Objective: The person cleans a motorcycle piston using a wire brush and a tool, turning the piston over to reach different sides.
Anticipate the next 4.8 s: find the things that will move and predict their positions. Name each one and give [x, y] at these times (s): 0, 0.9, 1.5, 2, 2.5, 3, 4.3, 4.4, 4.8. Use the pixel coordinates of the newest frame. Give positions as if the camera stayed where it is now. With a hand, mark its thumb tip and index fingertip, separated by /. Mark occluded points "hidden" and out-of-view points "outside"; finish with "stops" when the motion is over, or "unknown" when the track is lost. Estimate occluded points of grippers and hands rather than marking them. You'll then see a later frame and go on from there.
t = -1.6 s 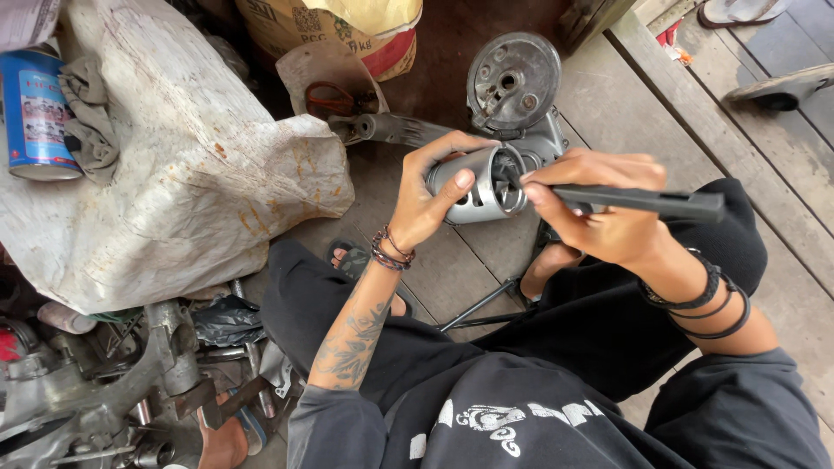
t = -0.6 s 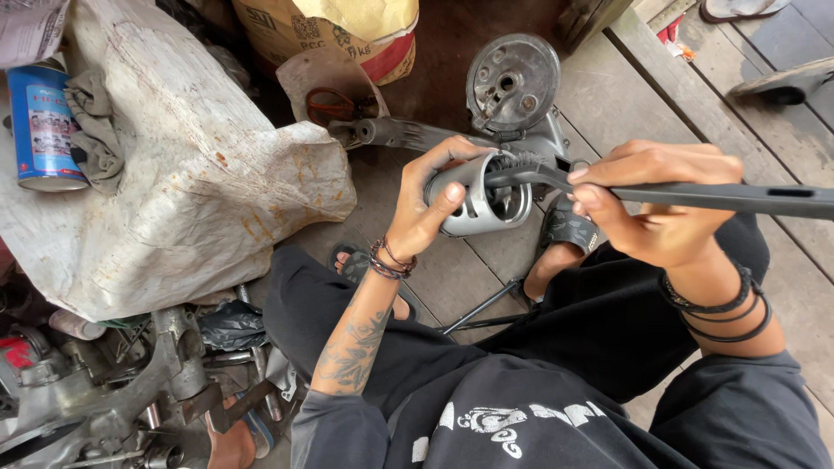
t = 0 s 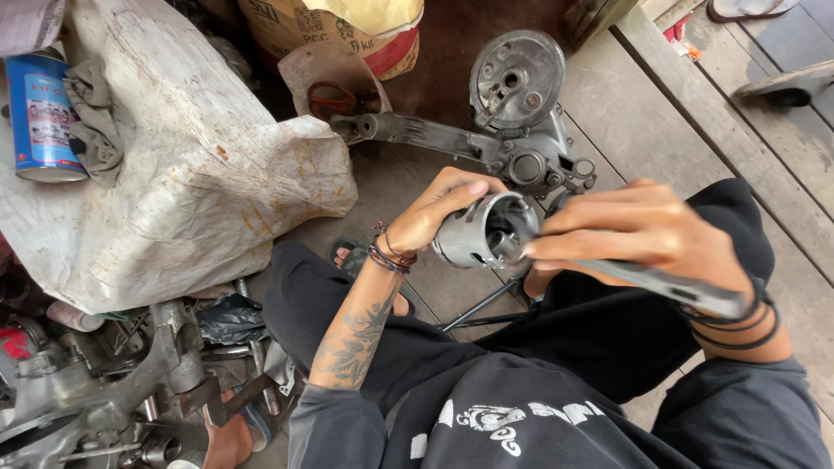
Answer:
silver metal piston: [486, 231] [473, 213] [482, 202] [479, 221] [476, 225] [486, 243] [458, 265] [455, 270] [463, 268]
black-handled wire brush: [615, 268] [720, 163] [651, 231] [678, 146] [636, 217] [590, 243] [554, 268] [549, 275] [553, 281]
left hand: [489, 183]/[510, 210] [467, 167]/[489, 195] [471, 164]/[488, 193] [456, 172]/[505, 189] [449, 201]/[484, 208] [479, 223]/[502, 220] [420, 279]/[504, 254] [420, 286]/[505, 253] [424, 279]/[514, 231]
right hand: [543, 268]/[528, 253] [758, 152]/[730, 159] [562, 207]/[564, 207] [691, 123]/[688, 129] [596, 217]/[561, 214] [533, 244]/[520, 224] [483, 289]/[468, 236] [478, 292]/[463, 243] [493, 281]/[467, 257]

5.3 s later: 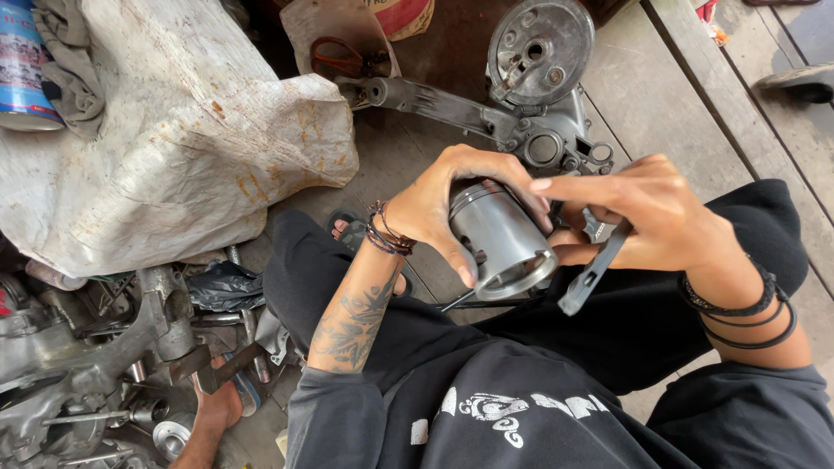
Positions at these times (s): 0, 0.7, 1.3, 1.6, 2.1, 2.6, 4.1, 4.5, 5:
silver metal piston: [500, 242] [516, 188] [504, 161] [494, 162] [479, 133] [502, 140] [510, 159] [503, 149] [513, 167]
black-handled wire brush: [612, 241] [641, 210] [583, 134] [688, 89] [660, 88] [635, 104] [627, 148] [618, 152] [605, 169]
left hand: [470, 287]/[536, 204] [479, 141]/[556, 145] [562, 175]/[504, 103] [546, 177]/[512, 114] [485, 136]/[504, 106] [539, 163]/[513, 104] [538, 177]/[518, 121] [538, 166]/[506, 116] [529, 166]/[529, 126]
right hand: [547, 245]/[543, 191] [555, 212]/[570, 167] [545, 128]/[536, 132] [676, 78]/[612, 94] [688, 128]/[646, 67] [641, 114]/[645, 111] [559, 182]/[605, 157] [542, 191]/[594, 164] [541, 195]/[593, 169]

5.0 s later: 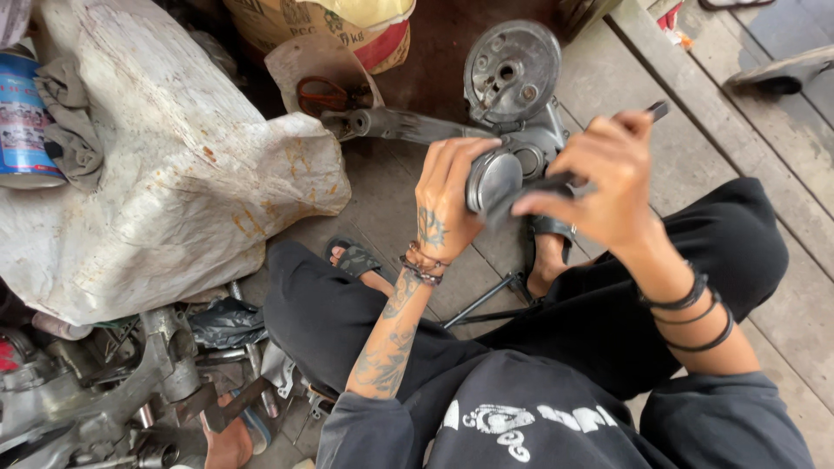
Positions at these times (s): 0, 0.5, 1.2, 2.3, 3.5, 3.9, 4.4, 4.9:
silver metal piston: [487, 182] [494, 189] [499, 192] [493, 190] [470, 177] [474, 178] [481, 192] [480, 187]
black-handled wire brush: [573, 176] [578, 170] [604, 144] [595, 156] [576, 171] [585, 151] [597, 138] [570, 143]
left hand: [502, 179]/[497, 143] [488, 181]/[506, 147] [489, 210]/[513, 156] [510, 181]/[501, 151] [494, 196]/[477, 141] [506, 209]/[487, 144] [496, 230]/[498, 136] [482, 226]/[499, 135]
right hand: [516, 206]/[563, 177] [519, 207]/[563, 175] [533, 191]/[578, 157] [522, 197]/[573, 168] [516, 205]/[563, 173] [527, 189]/[571, 159] [537, 172]/[582, 149] [529, 171]/[561, 151]

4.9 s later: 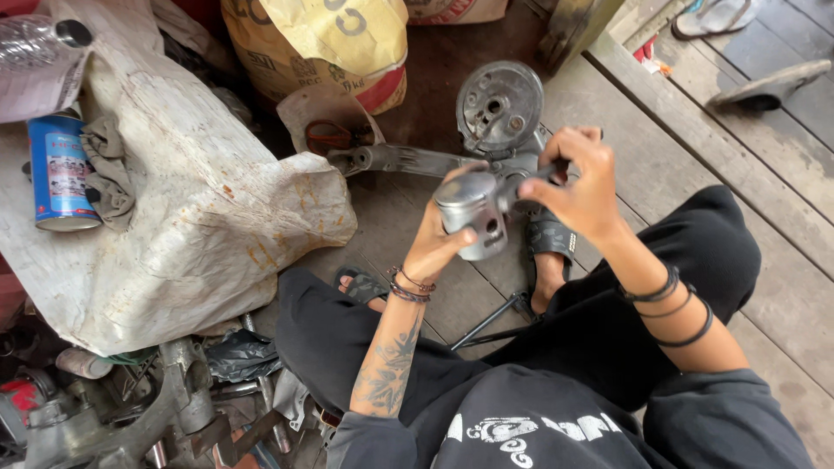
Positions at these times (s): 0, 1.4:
left hand: [473, 246]/[486, 168] [408, 199]/[446, 151]
right hand: [515, 198]/[545, 180] [497, 204]/[530, 178]

